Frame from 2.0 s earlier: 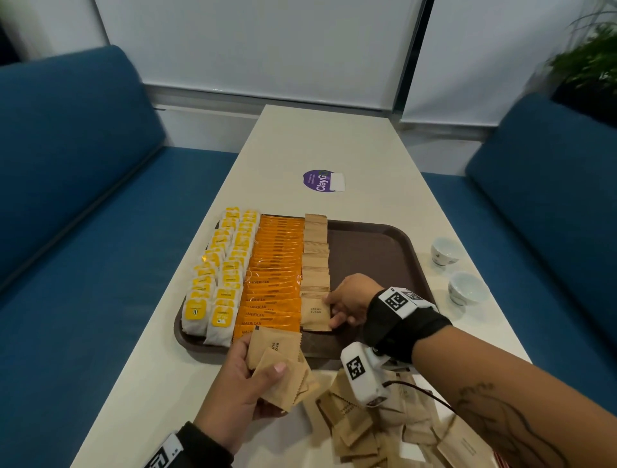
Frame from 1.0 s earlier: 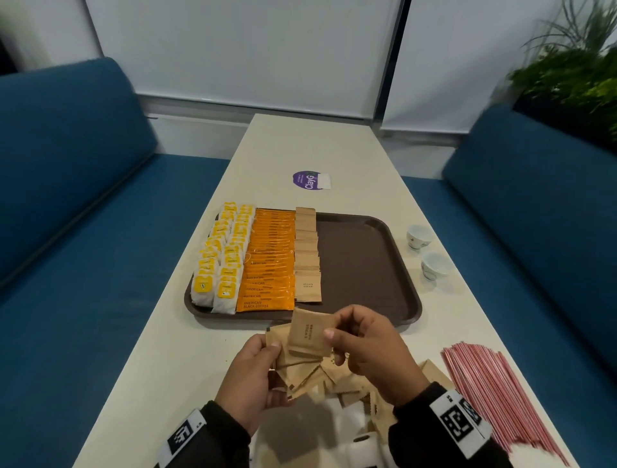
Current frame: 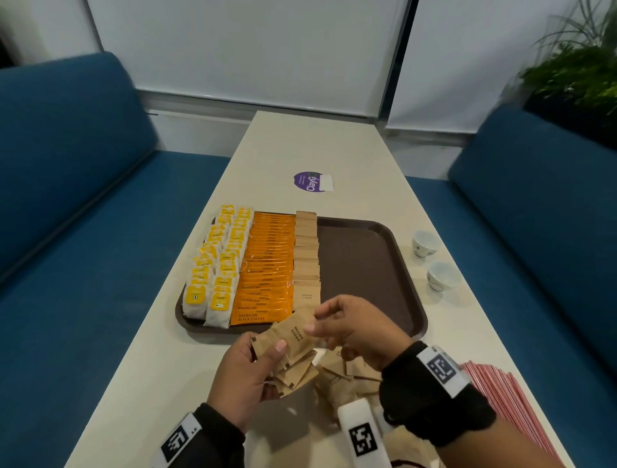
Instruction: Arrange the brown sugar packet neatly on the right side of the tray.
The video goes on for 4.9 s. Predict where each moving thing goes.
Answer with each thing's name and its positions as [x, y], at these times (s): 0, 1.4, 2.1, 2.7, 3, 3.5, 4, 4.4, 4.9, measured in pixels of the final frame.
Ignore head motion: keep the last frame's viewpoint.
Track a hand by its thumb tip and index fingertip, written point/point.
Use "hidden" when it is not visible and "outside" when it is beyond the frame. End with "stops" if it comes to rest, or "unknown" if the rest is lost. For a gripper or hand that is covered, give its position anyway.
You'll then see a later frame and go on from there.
brown sugar packet: [296, 333] [307, 303] [307, 306] hidden hidden hidden hidden hidden hidden
brown sugar packet: hidden [284, 346] [330, 310] [305, 311] [307, 312] [306, 313] [306, 313] [306, 313] hidden
brown sugar packet: hidden hidden hidden [278, 352] [278, 351] [286, 355] [297, 362] [332, 313] [308, 312]
brown sugar packet: hidden hidden hidden hidden hidden hidden hidden [283, 352] [271, 351]
small stack of brown sugar packets: [287, 361] [285, 363] [295, 380] [279, 365] [280, 363] [286, 382] [284, 404] [276, 391] [264, 388]
left hand: [283, 341]/[281, 344] [277, 355]/[282, 346] [291, 381]/[289, 365] [274, 366]/[271, 347] [278, 362]/[267, 331] [288, 366]/[286, 346] [309, 380]/[301, 363] [289, 362]/[290, 356] [273, 356]/[274, 350]
right hand: [305, 328]/[315, 318] [318, 288]/[324, 282] [335, 307]/[337, 304] [306, 305]/[311, 290] [304, 297]/[317, 283] [291, 383]/[304, 357] [297, 382]/[300, 342] [332, 311]/[323, 312] [312, 315]/[318, 309]

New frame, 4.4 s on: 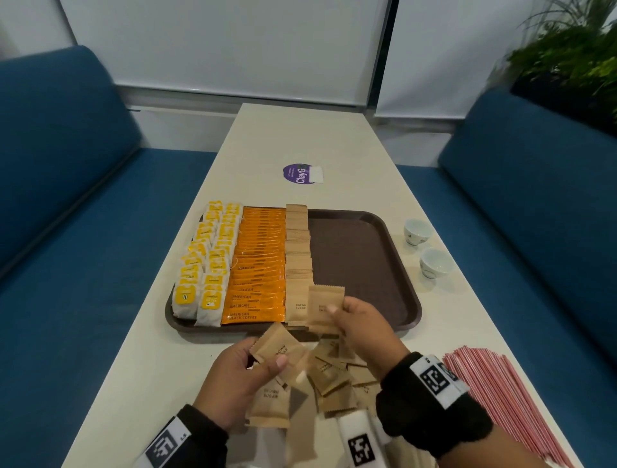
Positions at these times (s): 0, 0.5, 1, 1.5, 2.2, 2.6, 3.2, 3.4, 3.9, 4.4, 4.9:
brown sugar packet: [326, 307] [302, 306] [301, 306] [299, 307] [303, 299] [305, 306] [303, 297] [304, 295] [303, 308] [303, 303] [297, 295]
brown sugar packet: [278, 348] [265, 348] [253, 351] [259, 350] [263, 349] [266, 347] [268, 344] [265, 343] [265, 344] [264, 344] [278, 332]
small stack of brown sugar packets: [272, 388] [259, 386] [249, 390] [255, 387] [259, 385] [262, 384] [263, 382] [261, 380] [260, 382] [260, 381] [271, 378]
left hand: [284, 359]/[285, 352] [268, 353]/[268, 347] [257, 356]/[256, 351] [263, 356]/[262, 351] [267, 352]/[267, 347] [270, 353]/[269, 346] [272, 349]/[270, 343] [270, 349]/[268, 342] [269, 350]/[269, 345] [269, 348]/[267, 342] [290, 348]/[289, 331]
right hand: [325, 305]/[317, 306] [306, 309]/[312, 303] [307, 309]/[314, 300] [300, 309]/[309, 301] [307, 294]/[315, 295] [311, 303]/[319, 302] [306, 292]/[318, 292] [310, 293]/[317, 294] [306, 310]/[319, 297] [306, 298]/[319, 301] [291, 334]/[290, 317]

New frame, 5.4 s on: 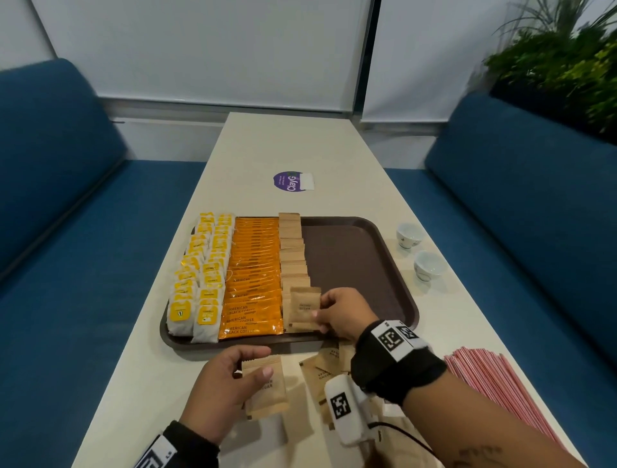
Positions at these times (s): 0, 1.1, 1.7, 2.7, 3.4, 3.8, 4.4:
small stack of brown sugar packets: [264, 386] [344, 394] hidden hidden hidden hidden hidden
loose pile of brown sugar packets: [337, 381] [395, 432] [380, 426] [371, 412] [364, 413] [366, 411] [361, 371]
left hand: [270, 374]/[270, 356] [348, 381]/[345, 383] [382, 410]/[346, 347] [383, 439]/[360, 352] [380, 441]/[361, 340] [389, 429]/[393, 362] [376, 372]/[366, 324]
right hand: [310, 313]/[311, 309] outside/[406, 380] [412, 467]/[402, 374] outside/[438, 442] [402, 428]/[399, 371] [395, 421]/[393, 384] [390, 345]/[387, 343]

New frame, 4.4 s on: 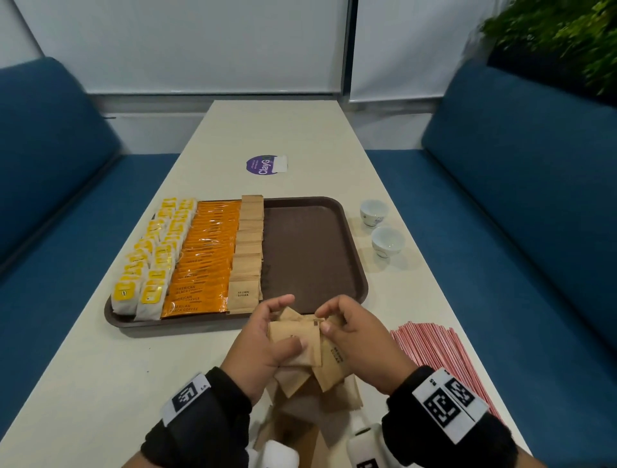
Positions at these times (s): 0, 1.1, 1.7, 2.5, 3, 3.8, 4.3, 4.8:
thick bunch of brown sugar packets: [304, 349] [248, 292] [231, 248] [230, 270] [241, 276] [241, 267] [229, 269] [235, 275]
brown sugar packet: hidden [259, 261] [276, 187] [262, 186] stops
brown sugar packet: hidden hidden [242, 222] [244, 245] [253, 247] [267, 201] [277, 206] [271, 205]
left hand: [305, 345]/[297, 298] [250, 290]/[226, 253] [229, 240]/[212, 215] [230, 265]/[215, 235] [247, 269]/[218, 239] [244, 264]/[217, 231] [230, 268]/[208, 234] [239, 273]/[214, 239]
right hand: [320, 319]/[315, 316] [273, 283]/[277, 283] [293, 193]/[294, 188] [282, 193]/[287, 182] [260, 258]/[272, 241] [283, 191]/[279, 194] [282, 198]/[287, 198] [278, 196]/[280, 199]

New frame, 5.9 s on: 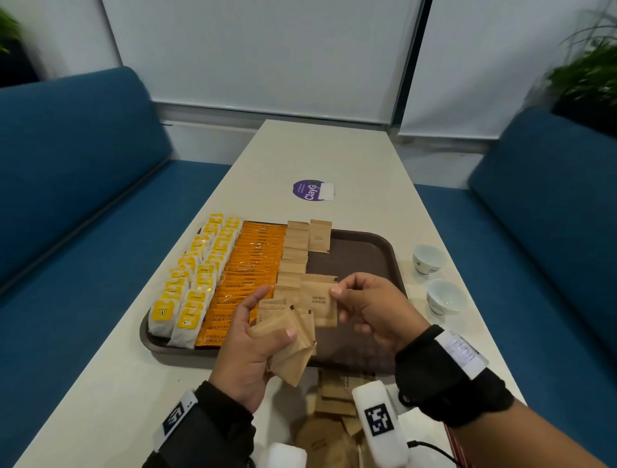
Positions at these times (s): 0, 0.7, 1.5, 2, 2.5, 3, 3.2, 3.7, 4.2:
thick bunch of brown sugar packets: [286, 340] [271, 333] [297, 335] [284, 324] [275, 334] [282, 332] [298, 338] [316, 360] [298, 348]
brown sugar packet: [318, 301] [320, 244] [317, 232] [317, 232] hidden hidden hidden hidden hidden
brown sugar packet: hidden hidden [313, 316] [330, 252] [320, 241] stops
left hand: [297, 331]/[272, 281] [281, 323]/[260, 279] [305, 318]/[284, 276] [291, 317]/[265, 276] [285, 327]/[263, 284] [290, 326]/[265, 284] [293, 316]/[279, 287] [324, 366]/[305, 306] [307, 354]/[287, 300]
right hand: [334, 289]/[333, 295] [327, 238]/[330, 242] [289, 277]/[297, 263] [332, 254]/[329, 254] [324, 240]/[327, 251] [319, 243]/[329, 249] [307, 327]/[316, 312] [327, 355]/[320, 311] [322, 336]/[316, 319]

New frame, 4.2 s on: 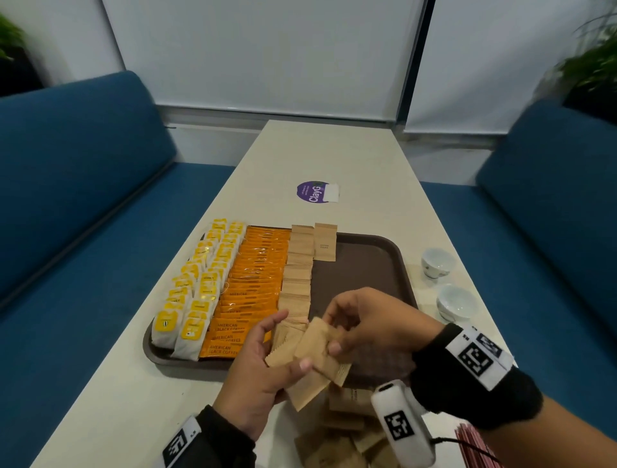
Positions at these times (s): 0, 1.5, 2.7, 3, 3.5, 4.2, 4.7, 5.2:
thick bunch of brown sugar packets: [304, 361] [302, 360] [292, 345] [287, 342] [292, 343] [278, 356] [268, 350] [278, 350]
brown sugar packet: hidden hidden [305, 345] [298, 344] [311, 347] [332, 260] [324, 263] [322, 266]
left hand: [313, 368]/[292, 311] [309, 363]/[279, 313] [286, 339]/[274, 310] [282, 336]/[268, 307] [291, 339]/[269, 304] [269, 343]/[264, 316] [257, 347]/[254, 314] [276, 355]/[264, 311]
right hand: [328, 349]/[322, 331] [319, 334]/[342, 331] [341, 260]/[335, 264] [332, 260]/[330, 265] [310, 301]/[326, 297] [345, 272]/[340, 272] [334, 268]/[338, 268] [324, 265]/[331, 270]

